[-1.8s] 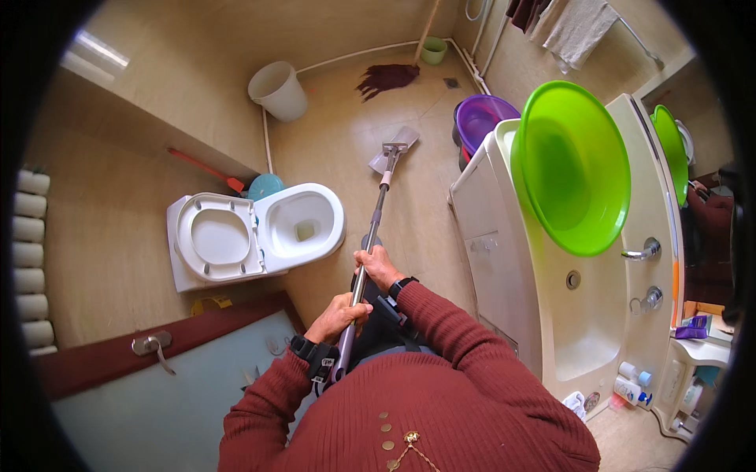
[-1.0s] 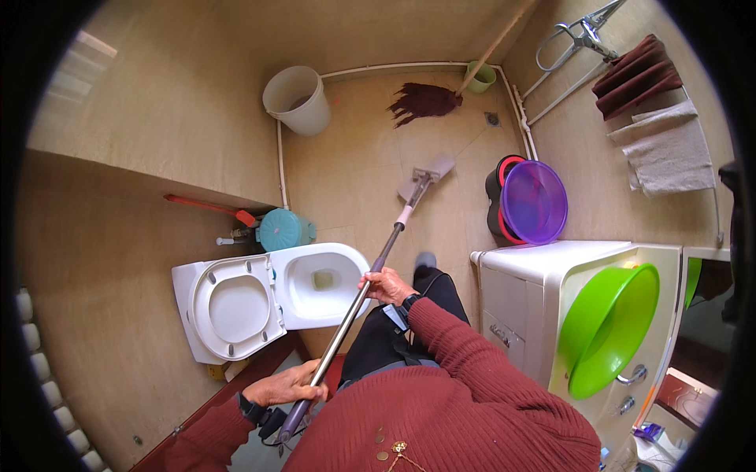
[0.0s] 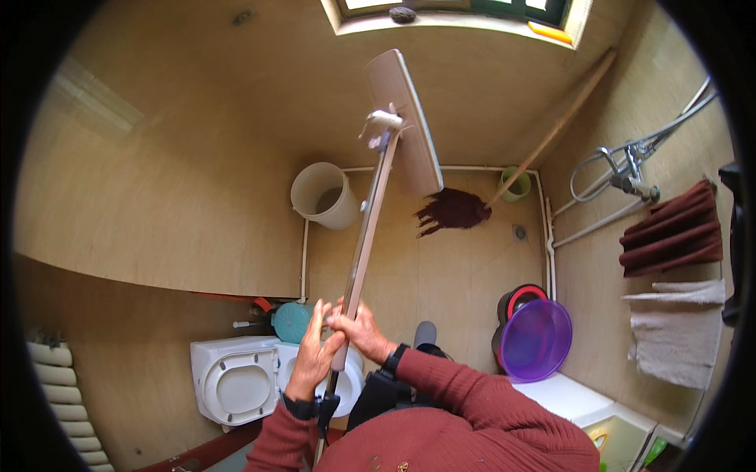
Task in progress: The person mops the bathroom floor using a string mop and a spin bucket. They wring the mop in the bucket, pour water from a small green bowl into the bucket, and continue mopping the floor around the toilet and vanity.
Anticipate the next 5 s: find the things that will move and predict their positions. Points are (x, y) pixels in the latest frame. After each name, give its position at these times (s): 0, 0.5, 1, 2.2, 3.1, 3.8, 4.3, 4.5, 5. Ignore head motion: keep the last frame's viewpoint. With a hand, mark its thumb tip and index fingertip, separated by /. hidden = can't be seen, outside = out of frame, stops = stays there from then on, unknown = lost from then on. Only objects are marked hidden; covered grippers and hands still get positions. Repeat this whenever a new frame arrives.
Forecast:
flat mop with metal handle: (363, 254) (331, 229) (345, 231) (350, 281) (296, 316) (273, 143) (271, 85) (271, 71) (274, 72)
left hand: (342, 338)/(317, 303) (339, 318)/(337, 298) (314, 315)/(317, 299) (331, 345)/(312, 333) (322, 264)/(323, 259) (381, 179)/(381, 178) (268, 64)/(261, 70) (268, 57)/(262, 61) (272, 63)/(266, 67)
right hand: (333, 317)/(337, 303) (413, 243)/(405, 238) (382, 197)/(373, 193) (395, 177)/(400, 174) (403, 194)/(409, 172) (307, 144)/(299, 128) (290, 108)/(290, 92) (288, 102)/(291, 87) (284, 100)/(292, 94)

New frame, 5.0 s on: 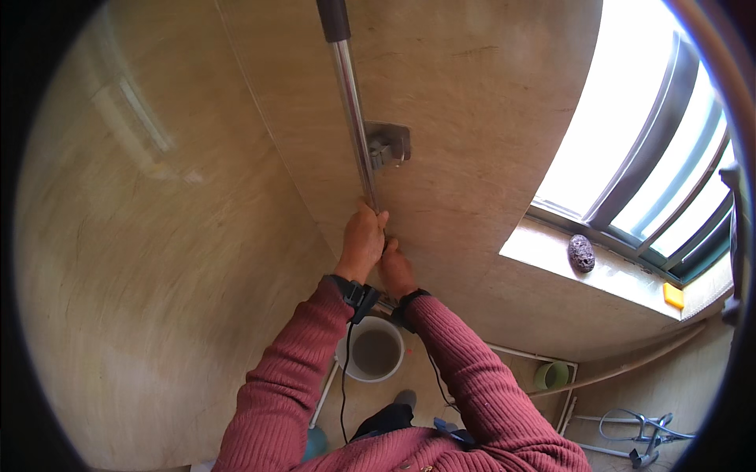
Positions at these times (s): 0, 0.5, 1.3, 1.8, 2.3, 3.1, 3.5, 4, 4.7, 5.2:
flat mop with metal handle: (371, 195) (338, 181) (302, 53) (374, 252) stops
maroon string mop with wooden handle: (614, 373) (614, 373) (614, 373) (614, 373) (589, 382) (456, 416) outside outside outside outside
left hand: (384, 216)/(372, 213) (375, 219)/(362, 212) (383, 216)/(368, 193) (355, 262)/(338, 230) (390, 471)/(374, 443) outside outside unknown
right hand: (374, 255)/(387, 247) (370, 257)/(377, 251) (343, 131)/(358, 86) (542, 329)/(552, 313) (643, 351)/(644, 358) (450, 417)/(448, 416) outside outside outside outside

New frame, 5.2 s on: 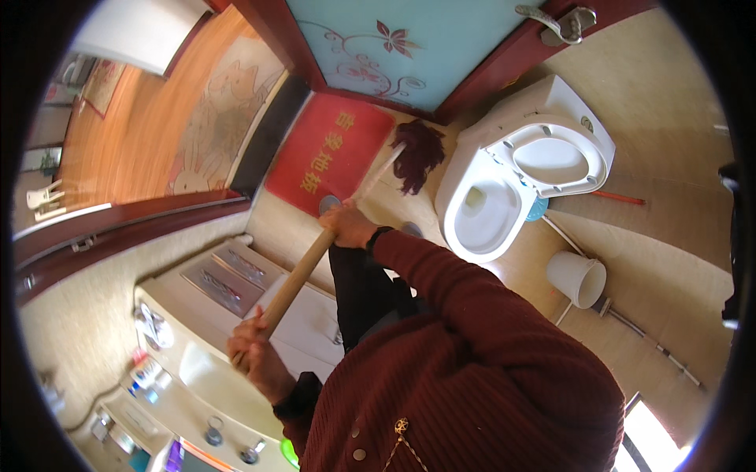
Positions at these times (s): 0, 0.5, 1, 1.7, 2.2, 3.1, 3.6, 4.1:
maroon string mop with wooden handle: (333, 230) (267, 154) (316, 104) (372, 160) (344, 157) (319, 243) (278, 233) (292, 216)
left hand: (258, 343)/(256, 349) (153, 219)/(153, 226) (156, 62)/(154, 80) (350, 37)/(356, 45) outside (384, 80)/(390, 94) (468, 183)/(473, 198) (416, 85)/(423, 100)
right hand: (335, 233)/(331, 231) (282, 187)/(281, 181) (289, 130)/(289, 124) (350, 166)/(354, 161) (336, 131)/(341, 128) (348, 182)/(355, 184) (326, 163)/(328, 165) (327, 168)/(328, 170)

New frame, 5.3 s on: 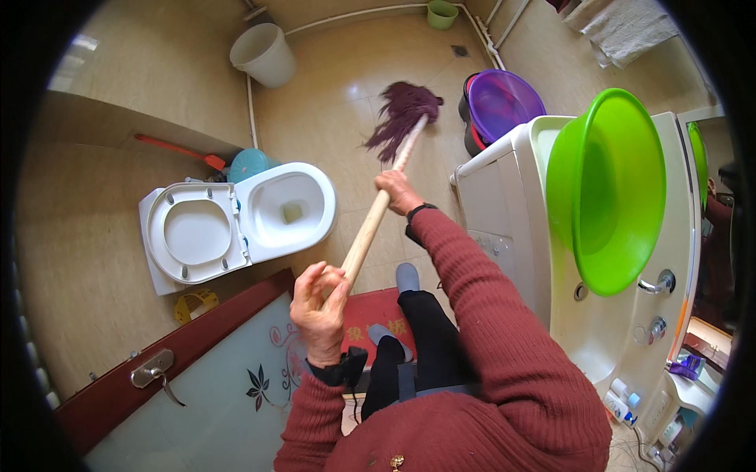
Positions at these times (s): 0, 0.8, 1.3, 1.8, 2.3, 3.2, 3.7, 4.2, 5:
maroon string mop with wooden handle: (387, 191) (339, 287) (345, 158) (252, 194) (292, 136) (337, 114) (259, 142) (288, 129) (410, 69)
left hand: (343, 284)/(323, 266) (273, 438)/(249, 412) (285, 260)/(273, 233) (189, 263)/(185, 244) (172, 174)/(176, 163) (193, 83)/(197, 80) (163, 78)/(165, 80) (207, 47)/(206, 61) outside
right hand: (381, 193)/(381, 191) (322, 324)/(319, 317) (335, 170)/(331, 163) (246, 212)/(246, 206) (285, 147)/(280, 144) (329, 113)/(323, 111) (258, 141)/(252, 143) (286, 119)/(280, 125) (409, 55)/(412, 59)

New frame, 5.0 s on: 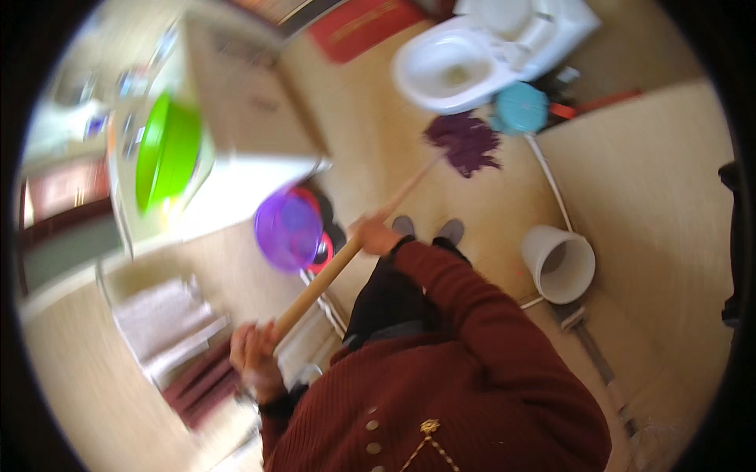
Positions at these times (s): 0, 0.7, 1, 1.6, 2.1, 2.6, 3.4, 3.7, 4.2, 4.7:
maroon string mop with wooden handle: (366, 234) (372, 267) (344, 288) (552, 190) (558, 220) (458, 206) stops
purple plastic basin: (288, 230) (288, 230) (288, 230) (288, 230) (288, 230) (296, 231) (315, 248) (337, 286) (372, 307) (370, 287)
left hand: (252, 333)/(254, 323) (244, 385)/(243, 374) (193, 399)/(192, 387) (289, 254)/(286, 236) (331, 276)/(334, 277) (323, 262)/(328, 261) (347, 278)/(345, 276) (373, 317)/(371, 312) (410, 325)/(408, 322) (400, 304)/(397, 302)
right hand: (362, 243)/(357, 238) (342, 291)/(337, 285) (310, 324)/(307, 315) (546, 182)/(545, 181) (648, 205)/(647, 215) (611, 238)/(613, 243) (420, 215)/(428, 210) (403, 218)/(409, 215) (338, 234)/(354, 216) (324, 215)/(337, 215)

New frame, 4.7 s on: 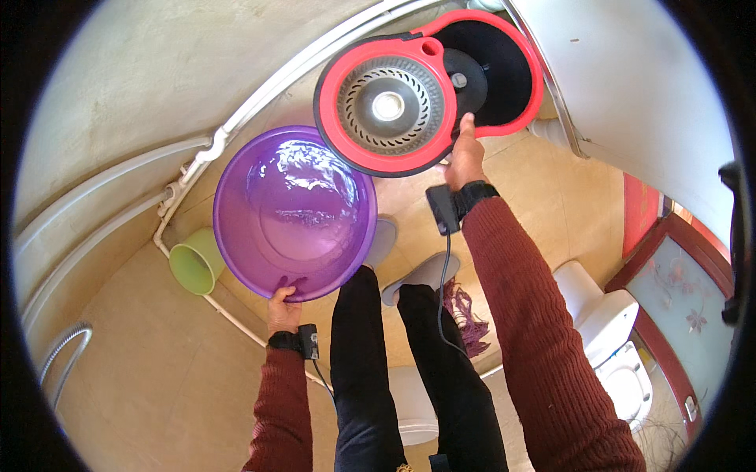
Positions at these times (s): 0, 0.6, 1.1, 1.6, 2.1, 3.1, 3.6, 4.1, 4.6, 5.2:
purple plastic basin: (295, 214) (282, 213) (278, 204) stops
red and black spin bucket: (428, 94) (487, 193) (528, 278) (640, 372) hidden (670, 435) (658, 431) (669, 419) (680, 402) (549, 289)
left hand: (291, 289)/(286, 269) (265, 268)/(267, 265) (310, 286)/(304, 260) (363, 374)/(364, 309) (637, 465)/(663, 368) (654, 405)/(666, 393) (620, 427)/(630, 418) (639, 409)/(651, 395) (580, 385)/(602, 340) (310, 376)/(291, 346)
right hand: (463, 115)/(448, 129) (500, 230)/(493, 232) (504, 296)/(498, 295) (492, 313)/(483, 314) (549, 349)/(538, 345) (633, 345)/(627, 328) (629, 362)/(627, 345) (618, 343)/(613, 326) (592, 343)/(600, 338) (495, 256)/(512, 262)

